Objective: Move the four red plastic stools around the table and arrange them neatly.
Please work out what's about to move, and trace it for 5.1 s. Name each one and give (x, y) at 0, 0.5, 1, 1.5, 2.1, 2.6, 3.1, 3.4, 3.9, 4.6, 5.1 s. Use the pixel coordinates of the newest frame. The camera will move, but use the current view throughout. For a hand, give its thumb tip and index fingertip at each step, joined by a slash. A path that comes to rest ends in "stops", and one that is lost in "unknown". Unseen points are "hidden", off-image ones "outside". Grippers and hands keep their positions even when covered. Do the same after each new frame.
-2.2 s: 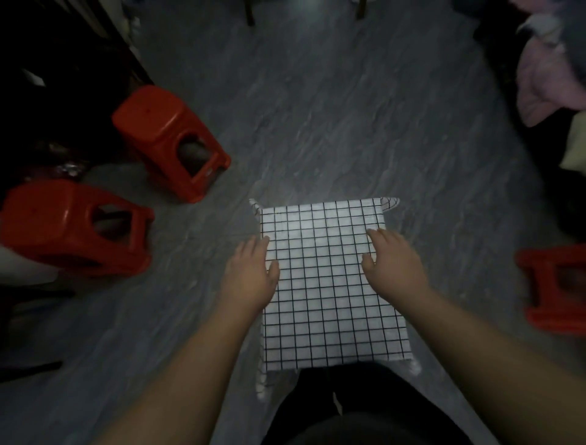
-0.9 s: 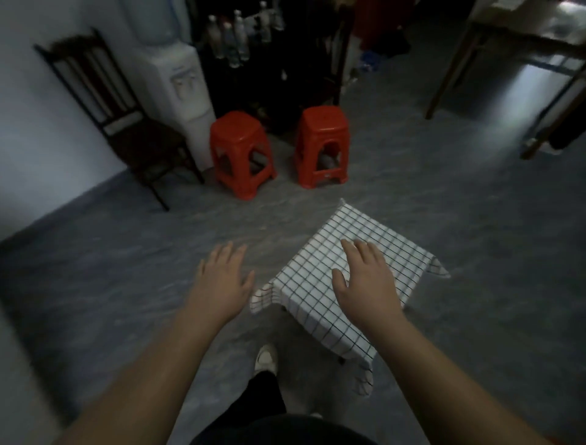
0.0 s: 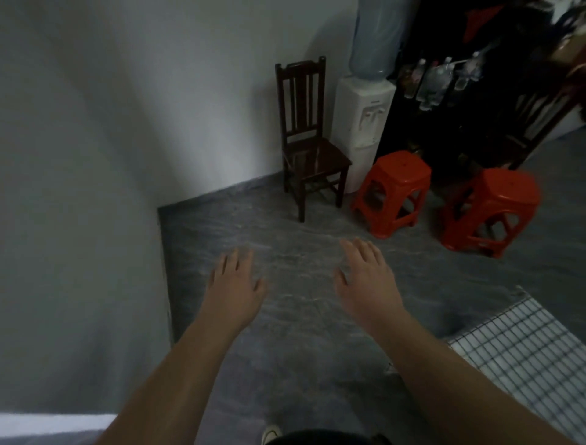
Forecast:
red plastic stool: (394, 191) (394, 191) (394, 191) (394, 191) (394, 191) (393, 192) (409, 179) (424, 167) (437, 206) (430, 266) (431, 279)
left hand: (263, 274)/(247, 246) (334, 176)/(328, 157) (373, 130)/(368, 118) (391, 113)/(391, 106) (403, 137)/(398, 138) (397, 161)/(392, 155) (406, 138)/(407, 129) (421, 114)/(428, 105) (447, 127)/(476, 121) (464, 172)/(504, 175) (489, 191)/(525, 201)
right hand: (337, 270)/(346, 239) (387, 187)/(399, 169) (414, 138)/(422, 128) (418, 119)/(428, 114) (421, 151)/(429, 153) (408, 170)/(421, 177) (425, 147)/(440, 152) (442, 122)/(461, 126) (442, 135)/(460, 161) (440, 187)/(445, 215) (463, 206)/(459, 231)

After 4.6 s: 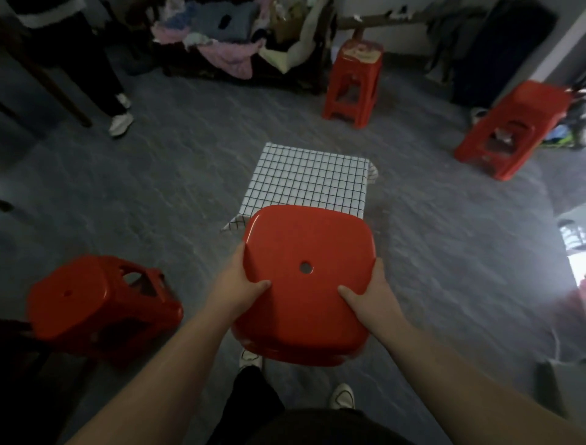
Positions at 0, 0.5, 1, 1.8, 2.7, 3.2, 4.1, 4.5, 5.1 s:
red plastic stool: (307, 278) (287, 273) (292, 284) (292, 281) (261, 286) stops
red plastic stool with embossed seat: (101, 306) (101, 306) (101, 306) (101, 306) (101, 306) (101, 306) (101, 306) (99, 303) (59, 266)
left hand: (270, 282)/(245, 236) (238, 256)/(229, 218) (259, 269)/(251, 243) (257, 263)/(252, 244) (83, 267)/(60, 247) outside outside (48, 304)/(27, 313) outside
right hand: (335, 285)/(370, 253) (290, 265)/(331, 247) (297, 275)/(325, 261) (302, 266)/(312, 265) (111, 237)/(129, 211) outside (42, 267)/(55, 247) (74, 286)/(100, 267) (37, 248)/(54, 229)

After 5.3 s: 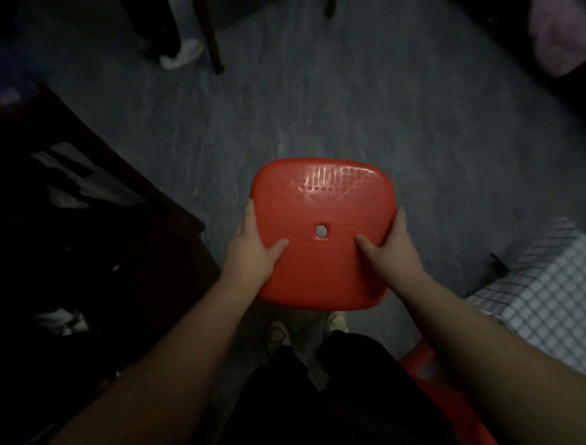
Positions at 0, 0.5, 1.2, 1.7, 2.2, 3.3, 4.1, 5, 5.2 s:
red plastic stool with embossed seat: (322, 233) (379, 191) (478, 180) (472, 214) (437, 244) (431, 239) (431, 239) (431, 239) hidden
left hand: (286, 238)/(248, 195) (385, 156)/(345, 84) outside (556, 147)/(565, 114) (489, 197)/(498, 175) outside outside outside outside
right hand: (357, 237)/(391, 209) (481, 192)/(539, 148) outside outside (516, 227)/(545, 222) outside outside outside outside

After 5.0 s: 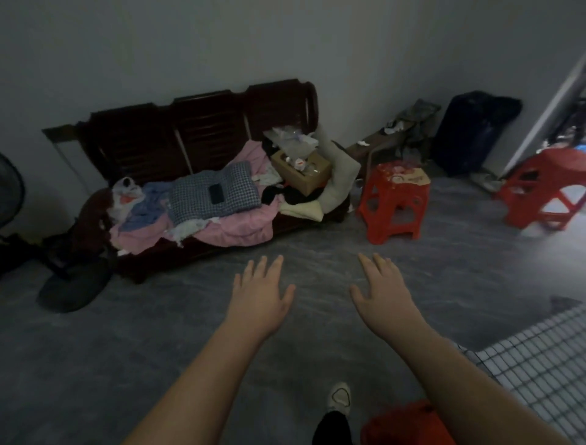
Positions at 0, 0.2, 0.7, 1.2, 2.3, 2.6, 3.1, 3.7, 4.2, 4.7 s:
red stool with floral seat: (396, 199) (396, 199) (396, 199) (396, 199) (392, 198) (390, 208) (407, 177) (469, 135) (536, 154) (573, 193)
left hand: (293, 284)/(279, 252) (316, 227)/(303, 204) (352, 161)/(344, 148) (368, 120)/(367, 111) (396, 164)/(385, 162) (390, 176)/(376, 177) (403, 140)/(390, 140) (460, 80)/(448, 73) (540, 93)/(540, 84) outside
right hand: (351, 283)/(363, 252) (364, 231)/(375, 207) (382, 166)/(392, 151) (390, 122)/(402, 113) (418, 165)/(422, 162) (412, 173)/(420, 172) (430, 138)/(438, 141) (483, 93)/(502, 95) (562, 100)/outside outside

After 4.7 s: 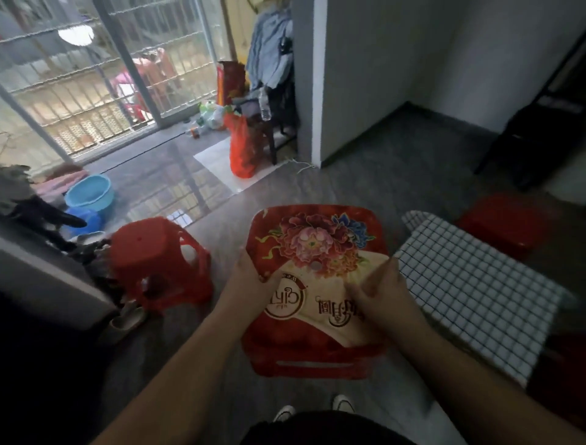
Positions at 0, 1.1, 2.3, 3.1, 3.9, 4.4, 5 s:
red stool with floral seat: (316, 283) (404, 387) (369, 376) stops
left hand: (284, 271)/(254, 251) (407, 375)/(390, 330) (374, 361)/(366, 326) (118, 316)/(103, 290) (49, 236)/(35, 224) (96, 226)/(85, 225) (117, 248)/(112, 252)
right hand: (342, 282)/(384, 260) (444, 418)/(485, 428) (446, 411)/(466, 377) (157, 314)/(175, 275) (79, 213)/(86, 192) (132, 211)/(139, 201) (151, 241)/(170, 229)

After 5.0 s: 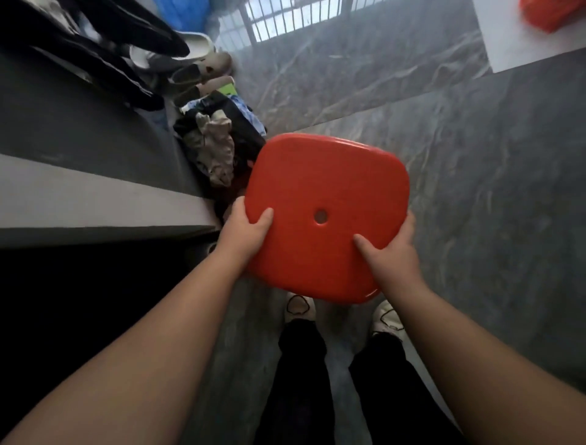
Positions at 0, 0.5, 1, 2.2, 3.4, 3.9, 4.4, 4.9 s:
red plastic stool: (322, 217) (363, 180) outside outside outside outside outside outside
left hand: (270, 207)/(252, 198) (216, 164)/(145, 116) unknown
right hand: (355, 234)/(408, 209) outside unknown

